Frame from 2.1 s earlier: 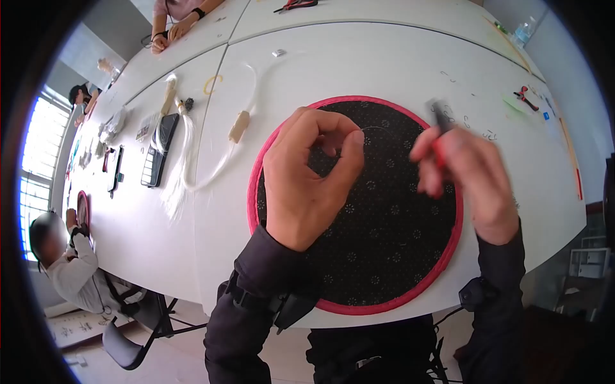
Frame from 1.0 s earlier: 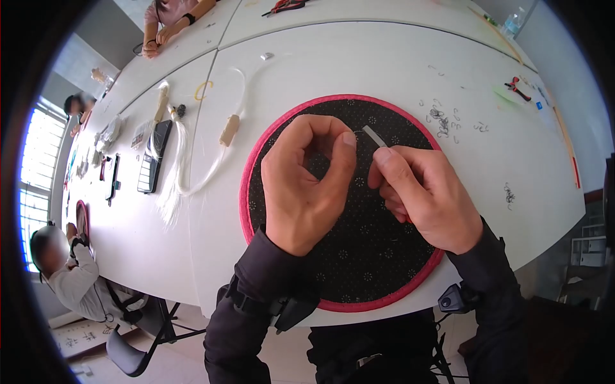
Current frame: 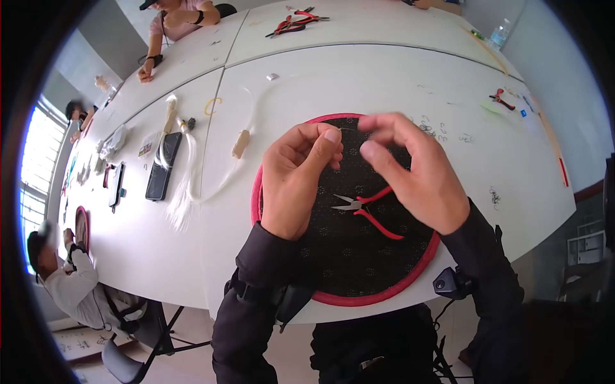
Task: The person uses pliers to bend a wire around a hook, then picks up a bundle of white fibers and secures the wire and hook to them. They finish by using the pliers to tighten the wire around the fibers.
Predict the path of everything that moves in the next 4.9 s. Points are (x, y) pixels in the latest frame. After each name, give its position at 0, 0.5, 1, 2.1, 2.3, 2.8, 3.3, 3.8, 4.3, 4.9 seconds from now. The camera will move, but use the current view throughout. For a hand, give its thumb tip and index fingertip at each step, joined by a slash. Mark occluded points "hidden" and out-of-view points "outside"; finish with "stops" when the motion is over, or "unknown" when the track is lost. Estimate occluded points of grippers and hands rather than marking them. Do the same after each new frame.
red-handled pliers: (367, 205) (367, 205) (367, 205) (367, 205) (367, 205) (367, 205) (367, 205) (377, 207) (357, 167) (346, 158)
thin clear line with hook: (350, 130) (407, 155) (553, 184) hidden hidden hidden hidden hidden hidden hidden
small metal hook: hidden hidden hidden hidden hidden hidden hidden hidden (415, 131) (364, 196)
left hand: (332, 132)/(338, 136) (347, 143)/(347, 149) (389, 188)/(393, 174) (374, 174)/(378, 167) (355, 157)/(361, 151) (343, 152)/(351, 150) (347, 157)/(352, 154) (364, 200)/(369, 177) (346, 180)/(346, 159) (242, 150)/(228, 144)
right hand: (372, 145)/(372, 133) (474, 172)/(473, 178) (561, 182)/(557, 189) (529, 177)/(531, 173) (526, 164)/(527, 154) (419, 116)/(418, 110) (416, 117)/(420, 118) (410, 122)/(422, 129) (414, 146)/(418, 154) (373, 197)/(379, 194)

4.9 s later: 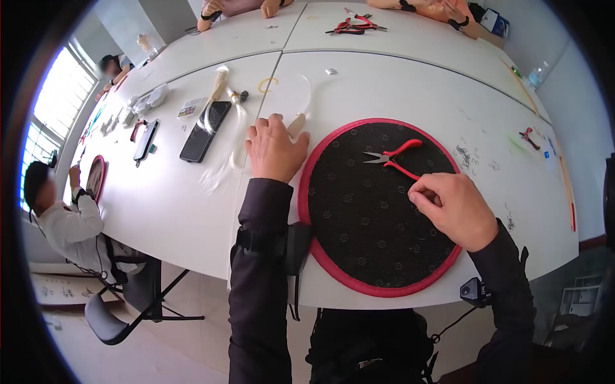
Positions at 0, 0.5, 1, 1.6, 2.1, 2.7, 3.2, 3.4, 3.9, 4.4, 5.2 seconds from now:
white fiber bundle with tan wrap: (297, 125) (332, 110) (346, 123) (339, 124) (340, 125) (328, 123) (269, 94) (277, 104) (280, 110) stops
small metal hook: (409, 195) hidden hidden hidden hidden hidden hidden hidden (476, 125) (440, 139) hidden
single clear fiber strand: hidden hidden hidden (357, 111) (362, 113) (394, 102) (441, 145) (445, 156) (476, 138) (440, 137) hidden
left hand: (297, 131)/(284, 123) (331, 119)/(333, 109) (355, 117)/(355, 123) (355, 116)/(352, 131) (354, 116)/(352, 130) (342, 116)/(340, 129) (279, 96)/(273, 98) (282, 104)/(277, 103) (471, 141)/(460, 135) (439, 135)/(432, 141) (361, 135)/(362, 141)
right hand: (418, 197)/(421, 196) (368, 118)/(366, 129) (361, 105)/(360, 117) (369, 107)/(364, 116) (373, 108)/(370, 117) (440, 89)/(432, 97) (501, 106)/(491, 107) (498, 113)/(486, 113) (488, 117)/(473, 117) (447, 143)/(439, 147) (471, 135)/(458, 133)

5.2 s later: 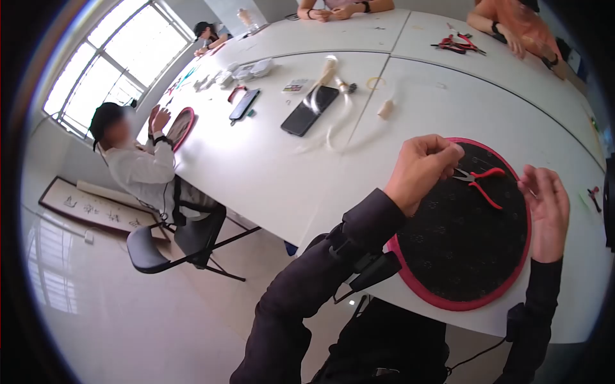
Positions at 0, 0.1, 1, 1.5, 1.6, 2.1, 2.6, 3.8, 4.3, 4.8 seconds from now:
left hand: (457, 149)/(457, 155) (429, 124)/(432, 128) (483, 132)/(480, 136) (463, 129)/(464, 133) (456, 129)/(457, 133) (463, 133)/(462, 144) (475, 159)/(478, 151) (489, 153)/(487, 162) (455, 123)/(460, 131) (473, 132)/(470, 117)
right hand: (545, 174)/(534, 169) (563, 176)/(555, 168) (548, 179)/(542, 180) (539, 181)/(535, 180) (538, 178)/(533, 180) (534, 178)/(529, 184) (506, 194)/(505, 200) (500, 194)/(499, 199) (520, 179)/(517, 186) (520, 181)/(518, 185)

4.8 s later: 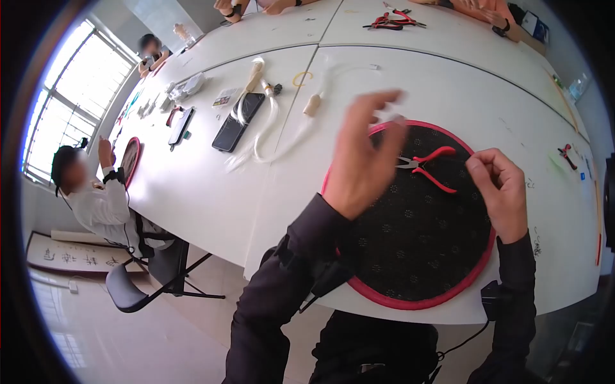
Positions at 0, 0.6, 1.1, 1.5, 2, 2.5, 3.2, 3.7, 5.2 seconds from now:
left hand: (400, 117)/(396, 99) (424, 140)/(420, 145) (431, 160)/(431, 153) (431, 220)/(435, 213) (442, 169)/(438, 173) (445, 183)/(449, 171) (442, 176)/(438, 178) (440, 186)/(436, 184) (444, 167)/(440, 174)
right hand: (473, 161)/(471, 165) (497, 150)/(490, 148) (527, 140)/(509, 131) (515, 146)/(499, 147) (453, 179)/(449, 184) (451, 180)/(446, 190) (453, 176)/(451, 186) (451, 183)/(450, 186) (455, 171)/(453, 168)

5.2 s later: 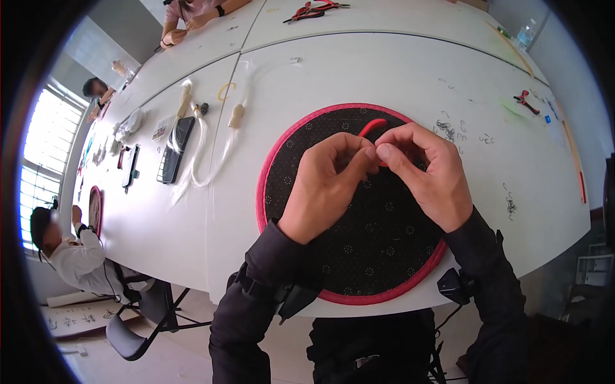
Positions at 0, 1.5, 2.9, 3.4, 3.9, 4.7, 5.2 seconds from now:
small metal hook: (376, 149) (377, 149) (376, 153) (376, 150) (363, 136) (353, 133) (385, 158)
single clear fiber strand: (375, 149) (376, 150) (376, 154) (375, 151) (375, 132) (363, 124) (385, 162)
left hand: (370, 147)/(372, 155) (368, 153)/(365, 158) (375, 154)/(370, 158) (371, 151)/(372, 154) (358, 138)/(357, 143) (346, 131)/(352, 143) (379, 174)/(381, 163)
right hand: (384, 148)/(384, 145) (387, 147)/(389, 147) (385, 150)/(384, 150) (387, 148)/(387, 150) (384, 147)/(385, 152) (450, 107)/(431, 111) (392, 153)/(389, 157)

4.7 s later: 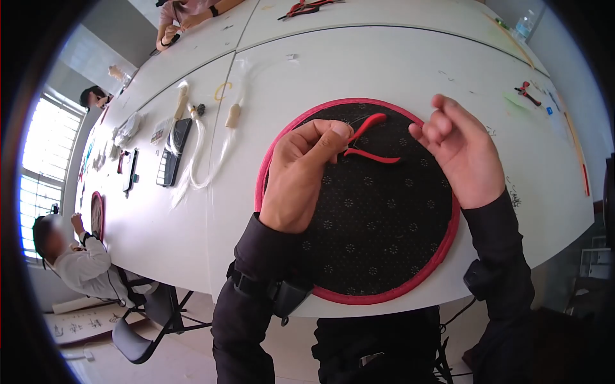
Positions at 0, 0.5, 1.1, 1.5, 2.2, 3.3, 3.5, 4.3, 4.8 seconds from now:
small metal hook: (351, 130) (384, 155) (368, 137) (371, 141) (377, 145) (386, 147) stops
single clear fiber strand: (360, 120) (385, 158) (383, 135) (390, 138) (380, 143) (381, 150) stops
left hand: (343, 128)/(350, 140) (379, 171)/(381, 160) (361, 140)/(363, 139) (364, 143)/(364, 139) (365, 150)/(366, 145) (368, 156)/(365, 150) stops
right hand: (451, 99)/(431, 104) (392, 149)/(390, 153) (386, 159)/(381, 161) (412, 124)/(398, 103) (393, 139)/(388, 144) (395, 144)/(393, 147) stops

